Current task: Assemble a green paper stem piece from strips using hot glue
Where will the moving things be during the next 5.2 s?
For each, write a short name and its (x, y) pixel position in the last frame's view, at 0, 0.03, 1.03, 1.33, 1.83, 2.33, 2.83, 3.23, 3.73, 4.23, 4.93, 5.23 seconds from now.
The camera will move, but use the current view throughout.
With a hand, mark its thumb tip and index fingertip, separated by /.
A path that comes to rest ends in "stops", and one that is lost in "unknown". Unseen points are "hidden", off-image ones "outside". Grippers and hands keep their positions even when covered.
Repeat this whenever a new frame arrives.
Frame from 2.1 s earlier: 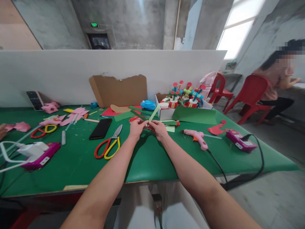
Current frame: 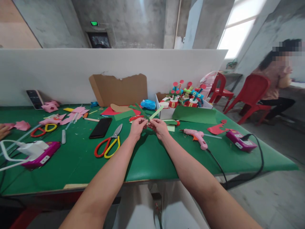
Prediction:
left hand: (150, 119)/(147, 122) (150, 119)/(147, 122) (150, 118)/(145, 122) (151, 119)/(147, 121) (153, 122)/(149, 124) (150, 119)/(144, 123) (151, 119)/(146, 122) (150, 120)/(146, 122) (151, 119)/(145, 124) (145, 115)/(142, 120) (142, 115)/(140, 118) (152, 121)/(151, 121)
right hand: (148, 118)/(151, 120) (148, 119)/(151, 120) (145, 121)/(148, 123) (148, 119)/(151, 121) (148, 119)/(150, 122) (145, 123)/(148, 124) (147, 121)/(148, 123) (149, 117)/(149, 123) (146, 122)/(148, 123) (145, 124)/(148, 125) (154, 115)/(156, 119) (144, 123)/(147, 124)

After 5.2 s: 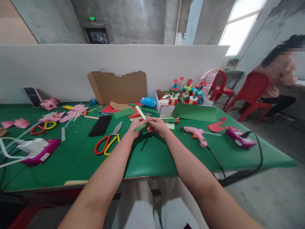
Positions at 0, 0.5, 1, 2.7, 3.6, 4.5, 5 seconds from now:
folded light and dark green paper strips: (146, 121) (146, 121) (148, 120) (154, 116) (154, 115) (152, 116) (151, 115)
left hand: (152, 118)/(150, 118) (148, 115)/(146, 119) (136, 110)/(135, 115) unknown
right hand: (144, 121)/(146, 122) (145, 120)/(148, 122) (148, 118)/(151, 119) (154, 114)/(156, 117) (152, 113)/(155, 117) (151, 115)/(153, 118) (150, 116)/(152, 118)

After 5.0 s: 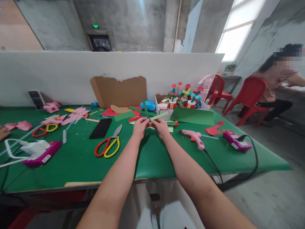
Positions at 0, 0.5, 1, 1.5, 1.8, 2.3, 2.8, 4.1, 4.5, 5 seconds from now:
right hand: (149, 119)/(151, 121) (150, 118)/(153, 120) (150, 118)/(153, 120) (150, 118)/(151, 120) (151, 117)/(152, 119) (149, 118)/(152, 120) (149, 118)/(154, 121) (149, 118)/(154, 122) (149, 119)/(153, 122) (157, 114)/(160, 119)

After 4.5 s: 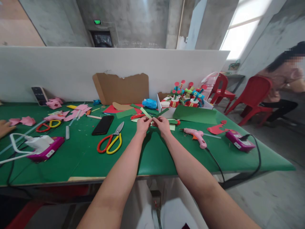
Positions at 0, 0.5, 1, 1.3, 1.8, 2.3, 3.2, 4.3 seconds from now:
right hand: (152, 117)/(155, 120) (160, 112)/(162, 117) (149, 117)/(155, 120) (149, 117)/(155, 120) (149, 119)/(154, 121) (147, 120)/(154, 122) (149, 120)/(152, 120) (150, 118)/(154, 120)

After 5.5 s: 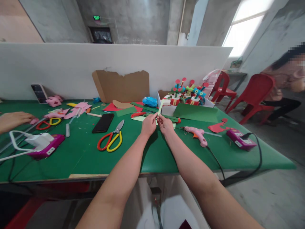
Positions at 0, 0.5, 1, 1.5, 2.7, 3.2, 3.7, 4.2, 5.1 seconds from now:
left hand: (156, 118)/(160, 114) (156, 114)/(155, 115) (155, 114)/(152, 116) (156, 115)/(154, 117) (156, 116)/(153, 117) (157, 116)/(153, 117) (160, 119)/(155, 118) (155, 114)/(152, 117) (154, 114)/(150, 117)
right hand: (157, 113)/(159, 115) (154, 114)/(157, 115) (152, 115)/(154, 117) (153, 114)/(155, 115) (153, 114)/(156, 115) (153, 114)/(155, 116) (156, 112)/(158, 115) (153, 113)/(156, 115) (152, 117)/(154, 115)

